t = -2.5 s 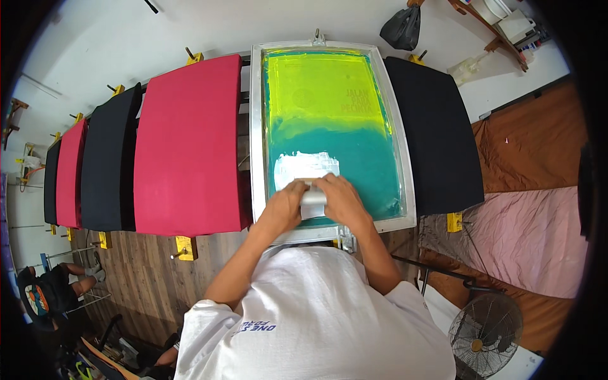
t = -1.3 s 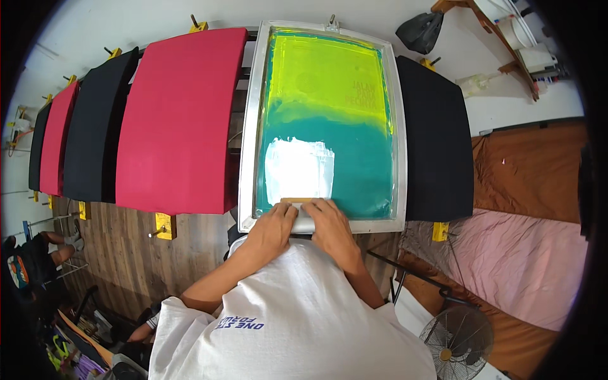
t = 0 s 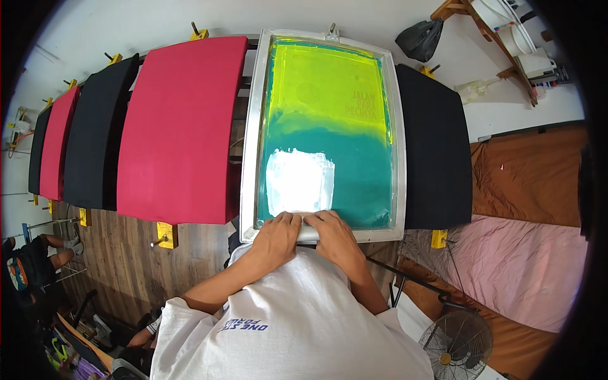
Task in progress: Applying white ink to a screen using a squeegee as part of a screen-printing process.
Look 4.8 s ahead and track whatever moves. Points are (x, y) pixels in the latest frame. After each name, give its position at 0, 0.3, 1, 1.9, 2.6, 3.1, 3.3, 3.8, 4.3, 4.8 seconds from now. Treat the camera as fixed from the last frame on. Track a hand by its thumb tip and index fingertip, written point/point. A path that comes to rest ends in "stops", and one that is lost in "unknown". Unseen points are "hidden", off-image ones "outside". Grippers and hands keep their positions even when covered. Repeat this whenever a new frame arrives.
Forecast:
metal-handled squeegee with yellow blade: (305, 229) (303, 204) (303, 191) (301, 201) (301, 209) (303, 217) (302, 222) (304, 173) (304, 228) (306, 169)
left hand: (287, 242)/(296, 222) (284, 216)/(293, 194) (282, 202)/(296, 178) (282, 214)/(296, 189) (282, 223)/(296, 198) (283, 231)/(297, 206) (283, 234)/(299, 209) (281, 180)/(298, 162) (285, 231)/(298, 210) (285, 176)/(299, 163)
right hand: (323, 237)/(310, 220) (323, 215)/(307, 196) (319, 200)/(305, 182) (318, 211)/(305, 191) (316, 217)/(304, 201) (319, 226)/(305, 210) (320, 231)/(306, 215) (323, 181)/(307, 165) (324, 232)/(308, 214) (322, 177)/(308, 164)

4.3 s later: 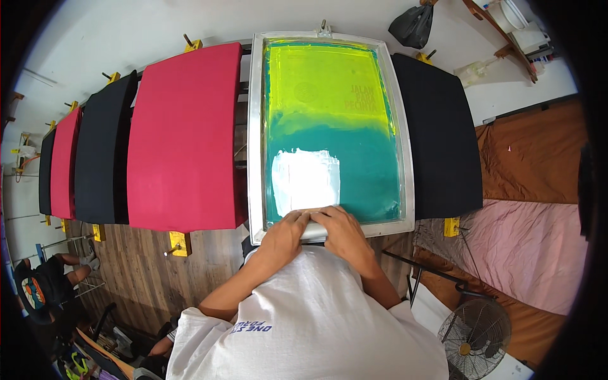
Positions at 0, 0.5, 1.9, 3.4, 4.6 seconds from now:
metal-handled squeegee with yellow blade: (313, 226) (311, 168) (311, 218) (307, 209) (309, 197)
left hand: (295, 231)/(305, 209) (290, 177)/(303, 163) (293, 229)/(305, 207) (290, 223)/(306, 198) (293, 213)/(305, 189)
right hand: (333, 229)/(316, 213) (328, 175)/(312, 163) (328, 224)/(314, 208) (325, 216)/(315, 203) (329, 207)/(315, 187)

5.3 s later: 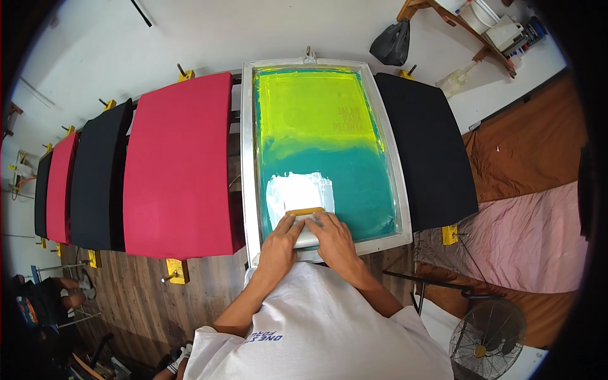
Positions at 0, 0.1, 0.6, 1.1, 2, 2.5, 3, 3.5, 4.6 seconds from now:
metal-handled squeegee with yellow blade: (306, 228) (305, 226) (307, 236) (308, 242) (306, 219) (300, 195) (310, 242) (307, 206) (324, 234)
left hand: (288, 248)/(301, 219) (288, 249)/(301, 220) (289, 253)/(301, 225) (293, 262)/(302, 234) (284, 232)/(300, 208) (281, 203)/(292, 189) (292, 252)/(305, 231) (290, 216)/(303, 198) (307, 241)/(312, 227)
right hand: (325, 237)/(309, 218) (325, 238)/(309, 220) (325, 242)/(311, 226) (326, 252)/(311, 234) (326, 222)/(308, 207) (319, 199)/(304, 189) (331, 247)/(314, 231) (326, 211)/(311, 198) (340, 236)/(321, 221)

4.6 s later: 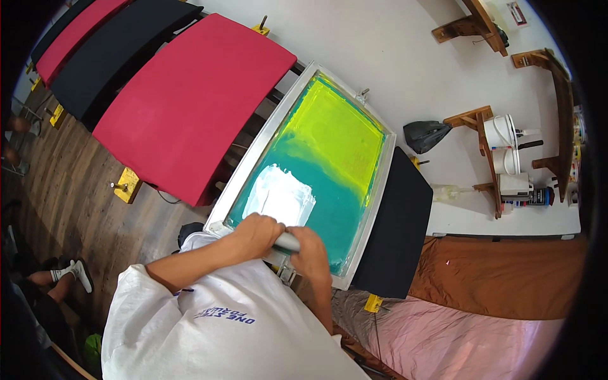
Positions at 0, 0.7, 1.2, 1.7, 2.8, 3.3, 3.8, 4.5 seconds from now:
metal-handled squeegee with yellow blade: (285, 240) (296, 182) (285, 195) (280, 208) (290, 183) (282, 195) (276, 211) (276, 234)
left hand: (267, 238)/(279, 228) (276, 182)/(285, 178) (267, 192)/(280, 189) (262, 207)/(273, 204) (271, 180)/(286, 180) (264, 191)/(281, 189) (259, 208)/(275, 205) (251, 228)/(271, 223)
right hand: (297, 251)/(290, 228) (305, 196)/(298, 181) (298, 210)/(291, 195) (293, 225)/(286, 212) (298, 200)/(293, 184) (295, 213)/(289, 195) (287, 227)/(282, 210) (289, 273)/(301, 268)

